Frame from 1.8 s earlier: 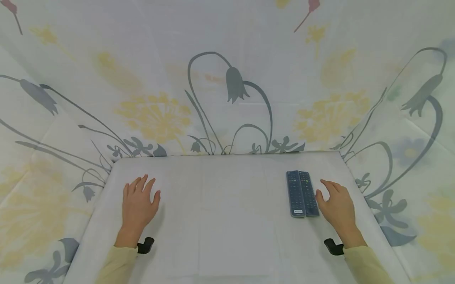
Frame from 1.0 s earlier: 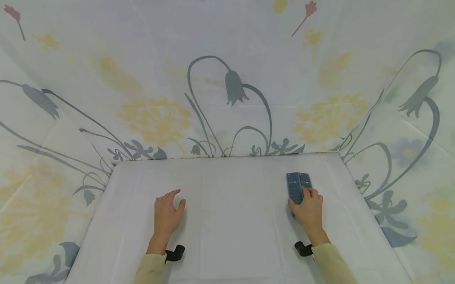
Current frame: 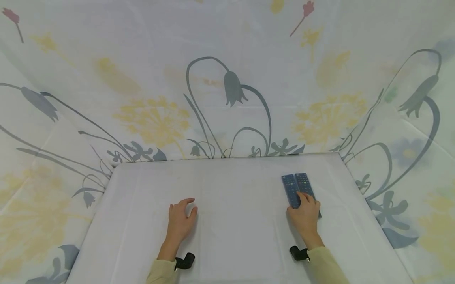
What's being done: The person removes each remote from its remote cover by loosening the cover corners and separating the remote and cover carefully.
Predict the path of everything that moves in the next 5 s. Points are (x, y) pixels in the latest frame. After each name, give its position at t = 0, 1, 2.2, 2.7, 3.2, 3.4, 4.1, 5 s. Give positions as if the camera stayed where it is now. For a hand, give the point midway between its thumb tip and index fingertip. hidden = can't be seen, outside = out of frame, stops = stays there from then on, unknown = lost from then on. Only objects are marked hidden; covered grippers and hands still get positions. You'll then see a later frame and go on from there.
black remote control: (293, 195) (259, 203) (243, 209) (238, 203) (240, 204) stops
translucent blue remote cover: (293, 195) (259, 203) (243, 209) (238, 203) (240, 204) stops
left hand: (198, 203) (218, 199) (226, 198) (217, 195) (218, 200) (219, 200) (225, 207) (232, 211)
right hand: (295, 199) (265, 208) (256, 212) (263, 207) (265, 201) (266, 199) (264, 197) (256, 195)

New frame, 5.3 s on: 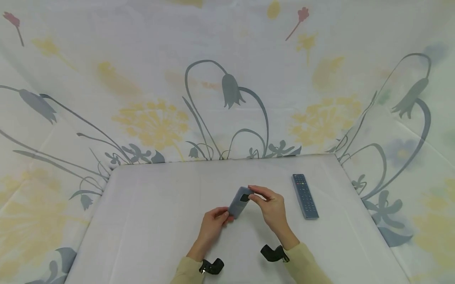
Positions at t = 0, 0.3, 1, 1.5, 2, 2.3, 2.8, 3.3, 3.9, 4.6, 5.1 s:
left hand: (231, 211) (230, 206) (236, 193) (233, 194) (233, 195) (232, 197) (230, 193) (229, 191) stops
right hand: (251, 191) (250, 191) (244, 193) (243, 193) (240, 197) (240, 196) (242, 196) (242, 196) (243, 194) (243, 196) (240, 196)

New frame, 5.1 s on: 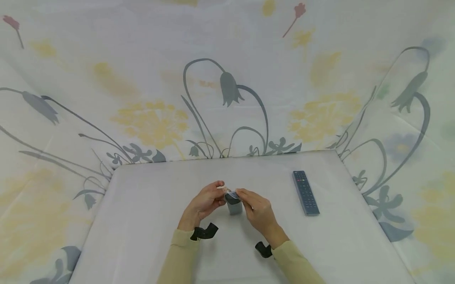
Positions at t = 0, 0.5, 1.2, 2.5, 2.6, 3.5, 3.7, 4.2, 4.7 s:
left hand: (228, 187) (230, 186) (232, 185) (240, 188) (240, 188) (238, 188) (241, 189) stops
right hand: (240, 194) (245, 191) (247, 192) (247, 188) (248, 188) (250, 187) (251, 187) (256, 186) (251, 189)

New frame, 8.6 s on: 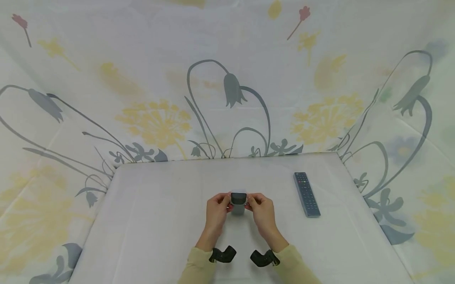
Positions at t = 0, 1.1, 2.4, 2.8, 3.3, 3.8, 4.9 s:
left hand: (234, 194) (233, 195) (233, 198) (233, 199) (233, 201) (233, 202) (233, 205)
right hand: (248, 196) (248, 197) (247, 199) (248, 200) (248, 202) (248, 203) (248, 207)

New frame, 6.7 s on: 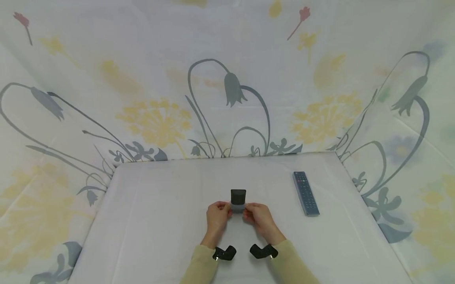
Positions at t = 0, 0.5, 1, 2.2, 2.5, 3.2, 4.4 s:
black remote control: (238, 200) (238, 198) (238, 201) (238, 201) (238, 201) (238, 197) (238, 220)

